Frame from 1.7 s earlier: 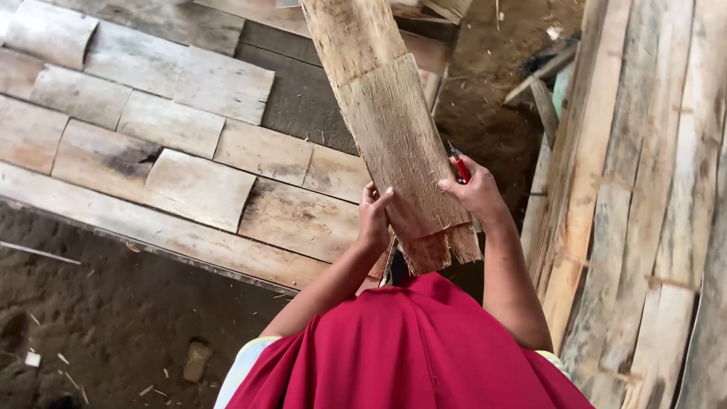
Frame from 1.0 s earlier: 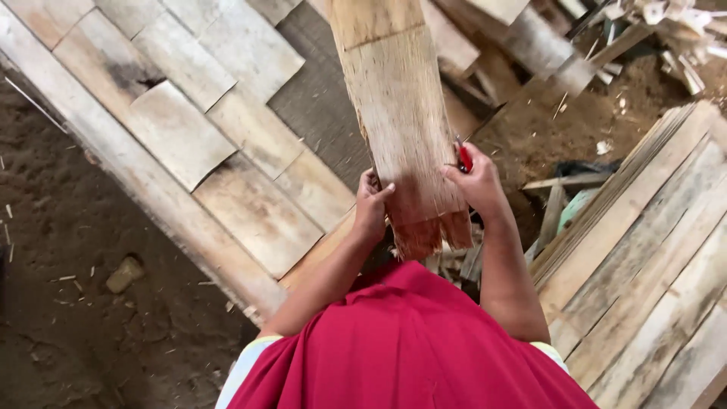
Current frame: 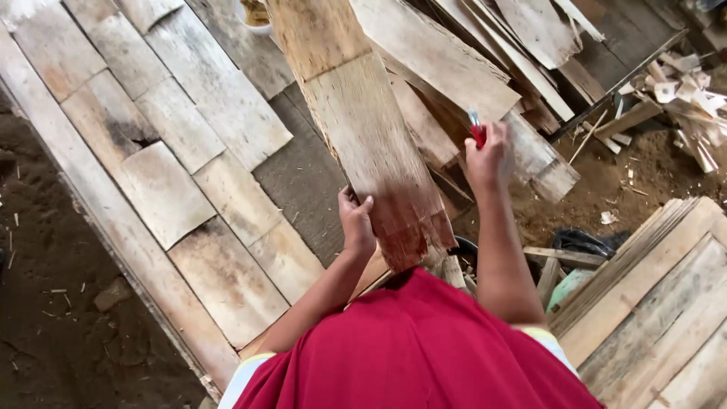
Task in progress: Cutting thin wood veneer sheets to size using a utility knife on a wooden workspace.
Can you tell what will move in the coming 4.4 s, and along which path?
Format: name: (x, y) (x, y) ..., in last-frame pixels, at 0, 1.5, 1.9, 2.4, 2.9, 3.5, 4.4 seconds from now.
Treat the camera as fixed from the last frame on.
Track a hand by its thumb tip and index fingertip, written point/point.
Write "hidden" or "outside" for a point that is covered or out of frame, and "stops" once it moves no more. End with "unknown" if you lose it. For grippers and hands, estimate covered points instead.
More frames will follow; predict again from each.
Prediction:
red utility knife: (477, 132) (393, 131) (359, 127) (409, 158) (481, 113) (513, 89) (471, 128)
bundle of veneer sheets: (358, 127) (430, 19) (430, 19) (430, 19) (468, 10) outside outside
long tan veneer strip: hidden (303, 92) (339, 162) (386, 188) (374, 192) stops
shorter grey-beige veneer strip: (437, 57) (437, 57) (437, 57) (437, 57) (437, 57) (439, 13) (401, 49)
left hand: (371, 199)/(353, 182) (306, 121)/(292, 108) (310, 163)/(319, 159) (356, 177)/(370, 158) (419, 125)/(429, 110) (436, 70)/(432, 74) (392, 103)/(384, 98)
right hand: (470, 140)/(480, 131) (377, 146)/(381, 132) (363, 129)/(357, 112) (407, 172)/(402, 164) (450, 119)/(467, 87) (520, 91)/(520, 69) (464, 122)/(460, 94)

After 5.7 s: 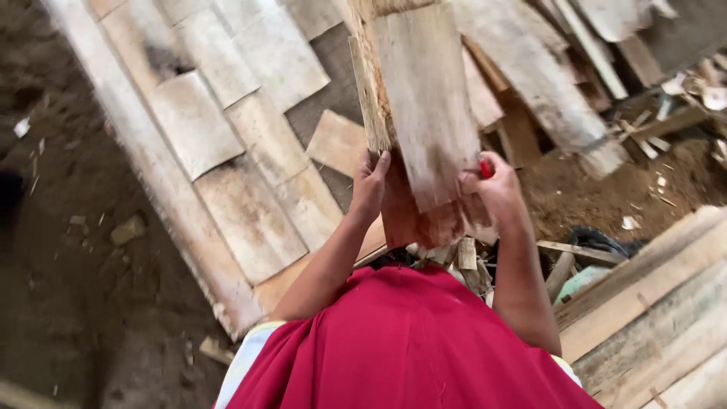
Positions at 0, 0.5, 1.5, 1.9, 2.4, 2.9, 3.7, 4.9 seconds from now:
red utility knife: (485, 169) (351, 158) (300, 157) (324, 183) (357, 220) (375, 225) (428, 227) (407, 221)
bundle of veneer sheets: (423, 114) (267, 115) (255, 104) (260, 148) stops
long tan veneer strip: (392, 173) (392, 173) (392, 173) (392, 173) (392, 173) (392, 173) (477, 213) (314, 182)
shorter grey-beige veneer strip: (381, 136) (183, 144) (146, 44) (221, 43) (280, 63) (337, 93) (370, 65) (373, 76)
left hand: (386, 152)/(385, 140) (228, 148)/(230, 137) (198, 96)/(185, 83) (245, 89)/(243, 81) (310, 111)/(311, 102) (338, 102)/(332, 97) (332, 62)/(329, 60) (359, 97)/(358, 95)
right hand: (456, 180)/(466, 163) (330, 169)/(343, 152) (283, 167)/(301, 152) (302, 172)/(322, 170) (366, 202)/(367, 194) (379, 202)/(393, 206) (442, 212)/(445, 221) (417, 201)/(426, 212)

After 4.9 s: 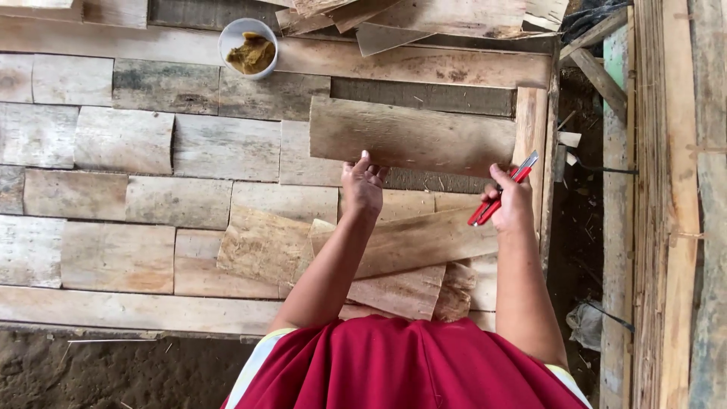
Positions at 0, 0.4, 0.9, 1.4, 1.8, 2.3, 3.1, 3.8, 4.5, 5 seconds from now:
red utility knife: (504, 190) (504, 139) (489, 139) (490, 138) (490, 140) (496, 137) (490, 116) (446, 115) (425, 117) (423, 121)
shorter grey-beige veneer strip: (411, 137) (426, 95) (408, 101) (408, 103) (408, 103) (406, 104) (403, 104) stops
left hand: (364, 152)/(354, 150) (368, 141)/(359, 124) (375, 129)/(358, 106) (377, 132)/(359, 108) (378, 133)/(359, 108) (379, 132)/(359, 108) (383, 127)/(388, 101) (400, 123)/(413, 103) stops
right hand: (495, 169)/(508, 168) (500, 116)/(512, 117) (482, 118)/(496, 117) (483, 117)/(496, 115) (482, 123)/(497, 121) (479, 121)/(490, 121) (470, 119)/(487, 112) (442, 93)/(443, 99) (417, 97)/(423, 99) (417, 101)/(423, 105)

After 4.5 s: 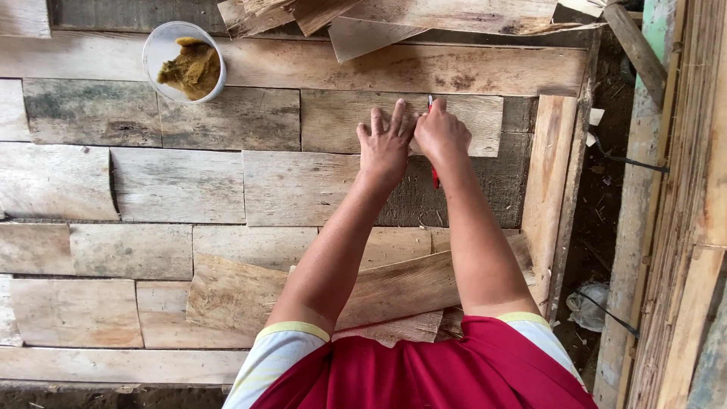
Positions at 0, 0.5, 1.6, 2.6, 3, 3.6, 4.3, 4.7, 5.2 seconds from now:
red utility knife: (433, 142) (431, 153) (437, 205) (434, 142) (430, 166) (435, 209) (487, 140) (513, 159) (433, 142)
shorter grey-beige veneer strip: (401, 123) (400, 122) (400, 121) (398, 124) (397, 122) (361, 119) stops
left hand: (406, 152)/(413, 119) (401, 150)/(413, 119) (393, 146)/(414, 119) (402, 152)/(411, 119) (398, 151)/(410, 120) (398, 148)/(412, 120) (405, 150)/(414, 121) stops
right hand: (424, 118)/(431, 115) (425, 131)/(432, 129) (428, 182)/(434, 183) (425, 115)/(434, 115) (425, 140)/(430, 138) (424, 201)/(434, 189) (480, 142)/(487, 134) (515, 124)/(517, 132) (424, 113)/(434, 113)

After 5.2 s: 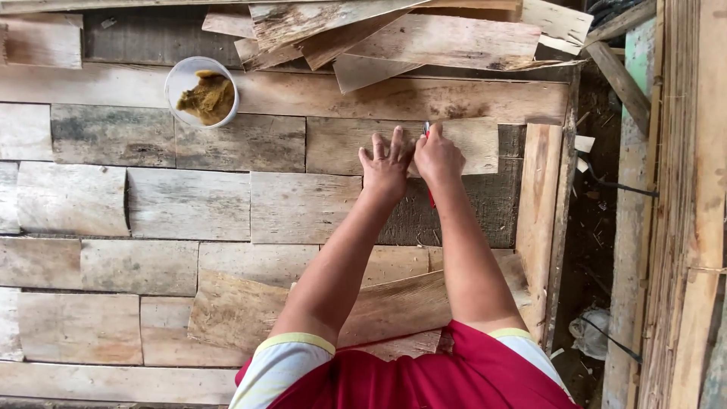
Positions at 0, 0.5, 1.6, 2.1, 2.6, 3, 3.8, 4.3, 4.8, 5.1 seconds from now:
red utility knife: (429, 165) (430, 168) (495, 171) (543, 213) (486, 233) (420, 262) (465, 302) (498, 252) (520, 210) (532, 203)
long tan veneer strip: (403, 304) (403, 304) (403, 304) (403, 304) (403, 304) (406, 312) (415, 316) (421, 279) (441, 219) (438, 214)
shorter grey-beige veneer strip: (361, 147) (361, 147) (362, 147) (358, 147) (344, 148) stops
small square veneer offcut: (460, 145) (460, 145) (459, 150) (548, 156) (540, 154) (540, 154) (540, 154) (540, 154) (540, 154) (516, 139)
left hand: (406, 174)/(411, 145) (403, 174)/(410, 147) (392, 174)/(407, 143) (392, 180)/(405, 140) (380, 259)/(383, 246) (372, 294)/(366, 270) (366, 265)/(364, 261) (368, 244)/(365, 241) (371, 213)/(371, 212) (381, 209)/(380, 208)
right hand: (420, 138)/(429, 138) (422, 138)/(427, 138) (476, 156)/(499, 150) (551, 193)/(562, 200) (465, 230)/(473, 222) (417, 279)/(418, 254) (460, 279)/(470, 271) (498, 231)/(509, 232) (519, 192)/(531, 193) (527, 194)/(536, 190)

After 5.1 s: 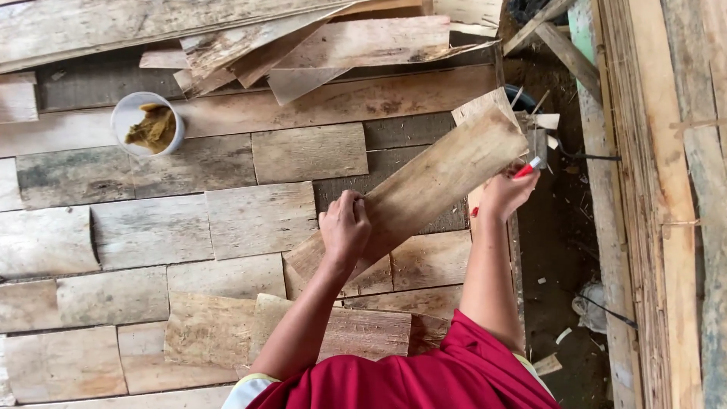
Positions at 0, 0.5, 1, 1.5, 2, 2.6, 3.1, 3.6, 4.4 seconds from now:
red utility knife: (513, 180) (536, 170) (413, 265) (484, 213) (510, 183) (504, 179) (505, 174) (503, 172) (487, 152)
long tan veneer strip: (409, 195) (403, 190) (411, 187) (478, 170) (510, 133) (496, 125) (490, 119) stops
small square veneer offcut: (486, 119) (503, 135) (371, 281) (366, 286) stops
left hand: (362, 203)/(362, 203) (352, 205)/(352, 202) (344, 203)/(344, 199) (392, 190)/(396, 170) (426, 189)/(426, 157) (427, 181)/(426, 152) (428, 167)/(429, 143) (421, 164)/(432, 137) (422, 171)/(445, 134)
right hand: (507, 171)/(515, 166) (518, 166)/(527, 163) (391, 266)/(395, 258) (480, 188)/(490, 188) (514, 157)/(524, 162) (506, 154)/(518, 159) (500, 150)/(501, 158) (492, 152)/(495, 160) (480, 136)/(482, 136)

